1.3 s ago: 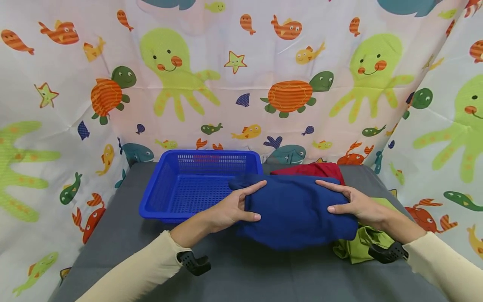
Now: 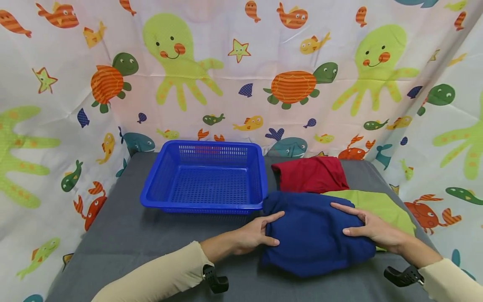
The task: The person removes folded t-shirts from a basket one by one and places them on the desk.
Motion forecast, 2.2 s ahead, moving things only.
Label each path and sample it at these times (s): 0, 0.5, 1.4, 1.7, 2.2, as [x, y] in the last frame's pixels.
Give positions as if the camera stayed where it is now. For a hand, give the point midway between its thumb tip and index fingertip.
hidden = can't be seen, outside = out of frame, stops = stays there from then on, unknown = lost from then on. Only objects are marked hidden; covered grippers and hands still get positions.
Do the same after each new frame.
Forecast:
navy blue folded t-shirt: [314, 232] [309, 238] stops
left hand: [285, 226] [278, 233] [275, 234] [273, 232] unknown
right hand: [336, 215] [334, 224] [335, 231] [336, 230] unknown

